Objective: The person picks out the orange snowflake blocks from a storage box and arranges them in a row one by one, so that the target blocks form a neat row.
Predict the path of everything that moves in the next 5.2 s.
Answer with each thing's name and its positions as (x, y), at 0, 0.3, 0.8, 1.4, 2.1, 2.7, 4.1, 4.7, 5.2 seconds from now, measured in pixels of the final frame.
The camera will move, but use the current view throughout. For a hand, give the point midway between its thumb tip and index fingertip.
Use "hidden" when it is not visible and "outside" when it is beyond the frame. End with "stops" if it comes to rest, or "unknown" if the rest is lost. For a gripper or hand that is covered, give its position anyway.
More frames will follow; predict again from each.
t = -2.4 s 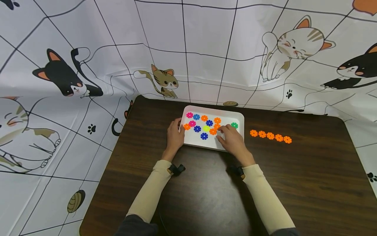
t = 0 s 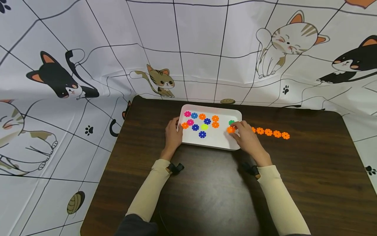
orange snowflake block: (230, 130) (238, 130) (253, 130) (274, 132) (291, 134) (294, 136) hidden (293, 137) (293, 137)
right hand: (229, 131) (236, 130) (251, 130) (270, 132) (289, 134) (292, 136) (275, 129) (255, 125) (237, 123)

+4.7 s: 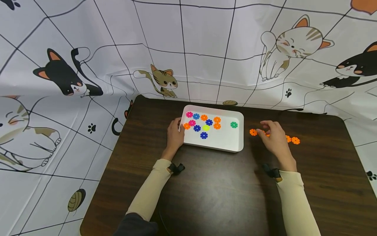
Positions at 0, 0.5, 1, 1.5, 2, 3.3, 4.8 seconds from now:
orange snowflake block: (217, 126) (217, 126) (217, 126) (217, 126) (217, 126) (219, 127) (255, 129)
right hand: (257, 127) (239, 124) (224, 127) (218, 127) (216, 127) (218, 127) (253, 130)

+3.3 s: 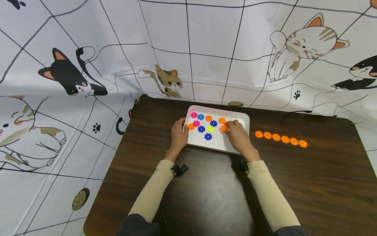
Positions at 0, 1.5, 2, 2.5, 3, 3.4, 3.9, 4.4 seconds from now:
orange snowflake block: (224, 128) (261, 132) (279, 135) (294, 139) (306, 141) (310, 143) (313, 146) (312, 146)
right hand: (223, 128) (259, 132) (276, 135) (291, 139) (304, 140) (309, 143) (312, 144) (312, 145)

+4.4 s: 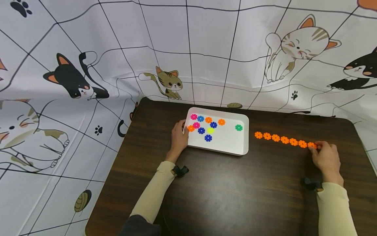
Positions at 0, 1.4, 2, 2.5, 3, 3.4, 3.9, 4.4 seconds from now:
right hand: (311, 145) (272, 135) (248, 128) (231, 127) (223, 125) (219, 124) stops

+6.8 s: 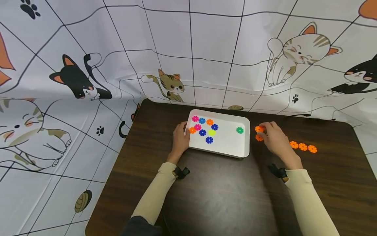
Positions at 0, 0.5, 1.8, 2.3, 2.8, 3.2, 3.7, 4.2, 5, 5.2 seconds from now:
orange snowflake block: (259, 129) (287, 136) (323, 149) stops
right hand: (256, 129) (283, 136) (322, 149) (321, 149) (320, 147) (310, 142) (286, 134) (258, 127) (227, 122) (223, 122)

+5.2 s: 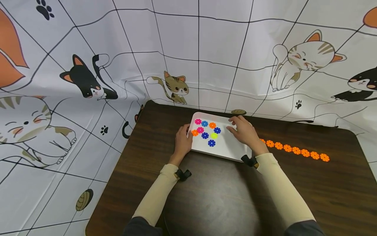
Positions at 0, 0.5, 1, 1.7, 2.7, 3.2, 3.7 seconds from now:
orange snowflake block: (213, 125) (213, 125) (212, 124) (212, 126) (218, 126) (230, 128) (251, 131)
right hand: (226, 125) (215, 125) (209, 125) (210, 125) (216, 126) (227, 128) (247, 131)

